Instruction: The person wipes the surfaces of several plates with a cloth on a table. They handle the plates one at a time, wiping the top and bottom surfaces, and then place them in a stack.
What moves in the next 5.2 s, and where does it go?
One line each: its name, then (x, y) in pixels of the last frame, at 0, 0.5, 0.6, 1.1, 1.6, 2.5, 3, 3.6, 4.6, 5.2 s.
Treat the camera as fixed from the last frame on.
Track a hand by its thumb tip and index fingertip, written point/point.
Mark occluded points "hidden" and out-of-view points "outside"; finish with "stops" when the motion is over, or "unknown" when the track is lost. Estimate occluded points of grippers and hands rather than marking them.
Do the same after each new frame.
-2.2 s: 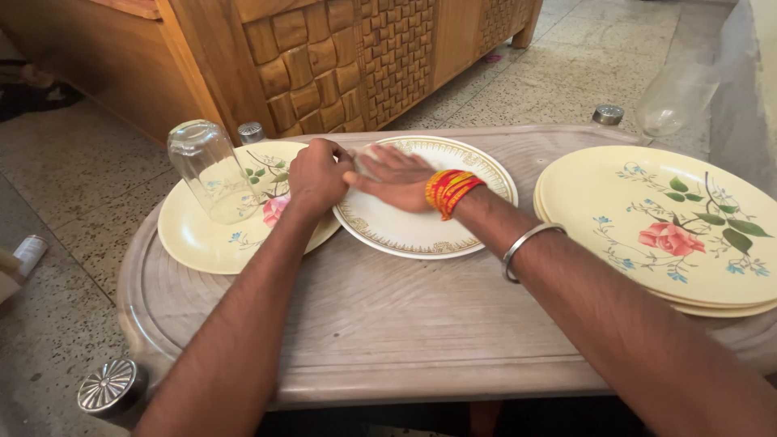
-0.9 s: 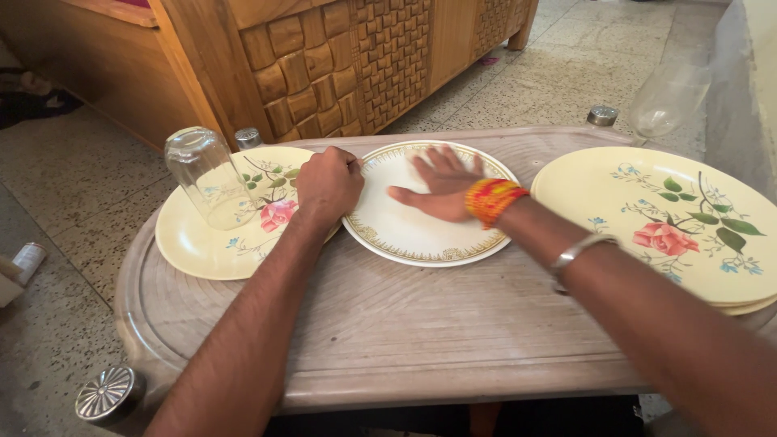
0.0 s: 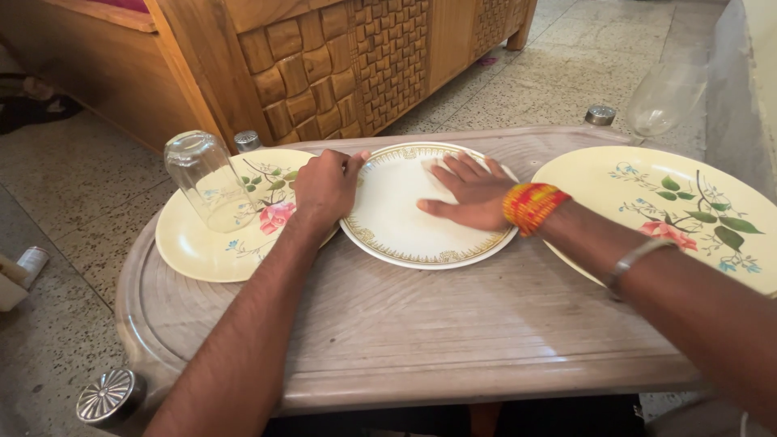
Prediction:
left hand: (368, 156)/(349, 182) (360, 132)/(354, 184) (361, 136)/(352, 185) (362, 168)/(354, 171) (357, 157)/(350, 167) (369, 156)/(353, 169) (371, 158)/(354, 173) (369, 157)/(353, 171) (359, 162)/(351, 170) (366, 160)/(346, 179)
right hand: (420, 205)/(431, 164) (350, 215)/(352, 178) (355, 229)/(355, 195) (426, 216)/(435, 171) (369, 227)/(361, 204) (392, 235)/(386, 236) (381, 226)/(379, 222) (365, 228)/(364, 224) (401, 198)/(406, 164) (371, 214)/(372, 185)

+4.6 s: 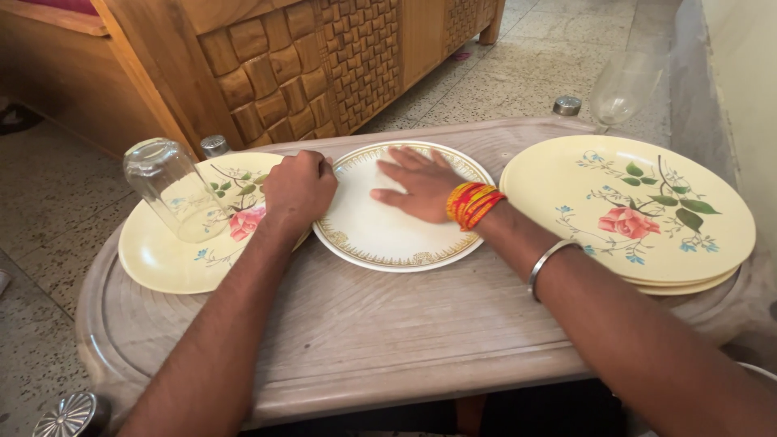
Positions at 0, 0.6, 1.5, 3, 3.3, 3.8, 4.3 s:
small off-white cloth: hidden hidden hidden (394, 170) (387, 199) (411, 173) (400, 193)
left hand: (329, 162)/(321, 171) (335, 160)/(316, 180) (584, 217)/(533, 252) (336, 173)/(319, 177) stops
right hand: (372, 196)/(377, 162) (341, 215)/(343, 185) (360, 209)/(361, 176) (406, 185)/(396, 174) (396, 223)/(381, 196) (431, 174)/(422, 175) (401, 203)/(388, 187)

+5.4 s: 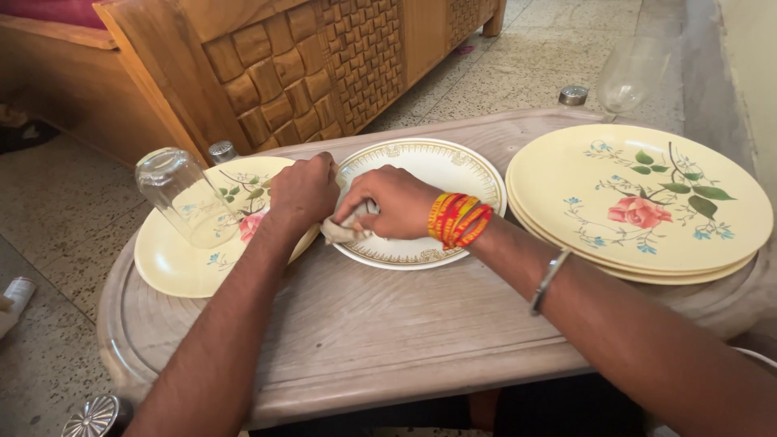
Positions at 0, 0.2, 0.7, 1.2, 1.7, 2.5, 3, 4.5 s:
small off-white cloth: (344, 228) (380, 182) (346, 194) (352, 176) (347, 176) (419, 231) (444, 188) (388, 174)
left hand: (328, 176)/(327, 170) (331, 173)/(328, 171) (329, 179)/(330, 172) (326, 186)/(331, 174) (328, 177)/(329, 174) (340, 172)/(332, 174) (339, 174)/(332, 175) (356, 165)/(344, 146)
right hand: (364, 229)/(345, 221) (399, 177)/(380, 171) (369, 212)/(352, 204) (388, 189)/(367, 183) (367, 193)/(352, 183) (437, 233)/(428, 226) (448, 188)/(471, 176) (419, 189)/(403, 173)

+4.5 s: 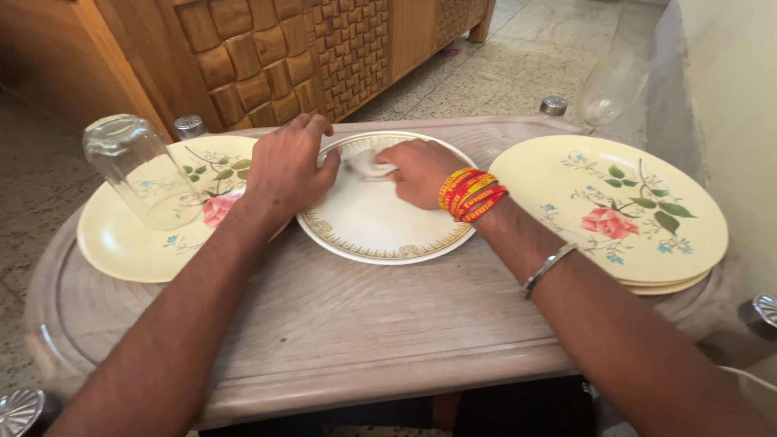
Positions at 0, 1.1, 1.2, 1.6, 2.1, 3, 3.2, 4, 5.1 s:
white plate with gold patterned rim: (388, 197) (391, 197) (391, 197) (391, 199) (380, 144) (353, 157) (360, 160) (379, 174) (372, 169)
small off-white cloth: (368, 165) (362, 126) (368, 155) (340, 192) (459, 46) (290, 176) (279, 187) (395, 133) (301, 119)
left hand: (335, 152)/(323, 131) (318, 117)/(326, 103) (336, 124)/(355, 119) (323, 168)/(310, 160) (282, 79)/(291, 83) (265, 107)/(290, 113) (277, 128)/(287, 133) (286, 133)/(296, 142) (271, 118)/(285, 131)
right hand: (399, 183)/(383, 165) (420, 114)/(409, 108) (426, 105)/(414, 91) (355, 198)/(349, 187) (462, 60)/(461, 44) (333, 179)/(285, 151) (280, 245)/(277, 195) (401, 138)/(421, 155) (318, 164)/(310, 136)

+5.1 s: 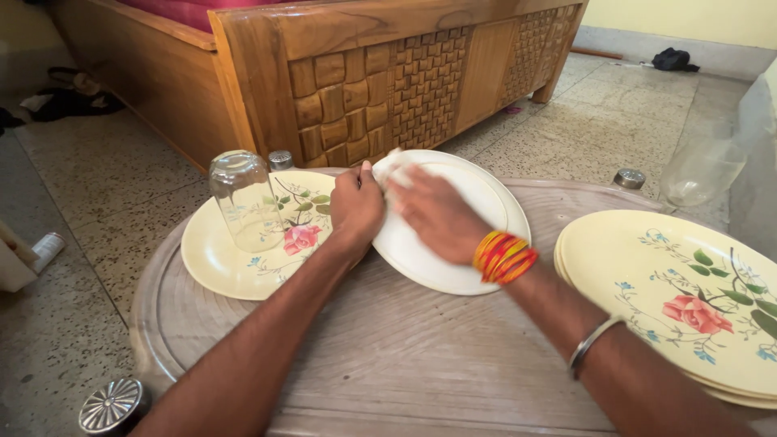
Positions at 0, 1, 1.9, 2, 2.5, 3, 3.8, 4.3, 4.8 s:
white plate with gold patterned rim: (448, 221) (435, 212) (419, 203) (421, 200) (469, 126) (439, 175) (346, 226) (292, 234) (292, 234)
small off-white cloth: (391, 169) (432, 220) (411, 198) (409, 193) (511, 121) (532, 164) (424, 250) (392, 258) (384, 259)
clear glass tumbler: (246, 200) (246, 200) (246, 200) (246, 200) (246, 200) (246, 200) (257, 155) (273, 181) (269, 182)
left hand: (365, 165)/(372, 177) (351, 169)/(356, 182) (343, 169)/(348, 179) (340, 157)/(354, 171) (386, 139)/(387, 148) (293, 94)/(251, 84) (284, 148)/(224, 116) (298, 177)/(250, 143) (290, 172)/(250, 148)
right hand: (400, 211)/(395, 184) (389, 264)/(427, 214) (371, 250)/(406, 193) (399, 250)/(407, 185) (509, 156)/(518, 123) (498, 171)/(492, 167) (411, 213)/(411, 200) (366, 261)/(374, 245) (361, 259)/(371, 236)

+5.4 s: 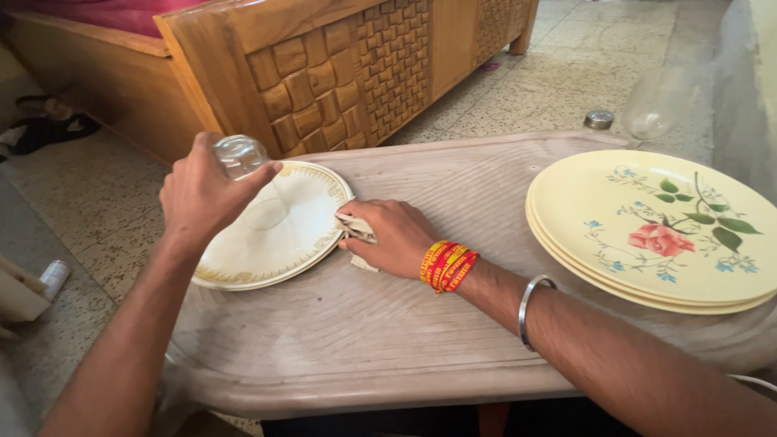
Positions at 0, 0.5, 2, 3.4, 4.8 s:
small off-white cloth: (357, 237) (410, 166) (437, 114) (433, 172) hidden
cream plate with pink rose: (660, 226) (660, 226) (591, 216) (431, 230) (443, 209)
left hand: (278, 168)/(221, 146) (241, 123)/(220, 133) (503, 174)/(481, 147) (378, 169)/(360, 177) (413, 200)/(406, 189)
right hand: (343, 243)/(342, 216) (408, 167)/(407, 149) (442, 123)/(438, 90) (450, 178)/(434, 166) (462, 183)/(463, 161)

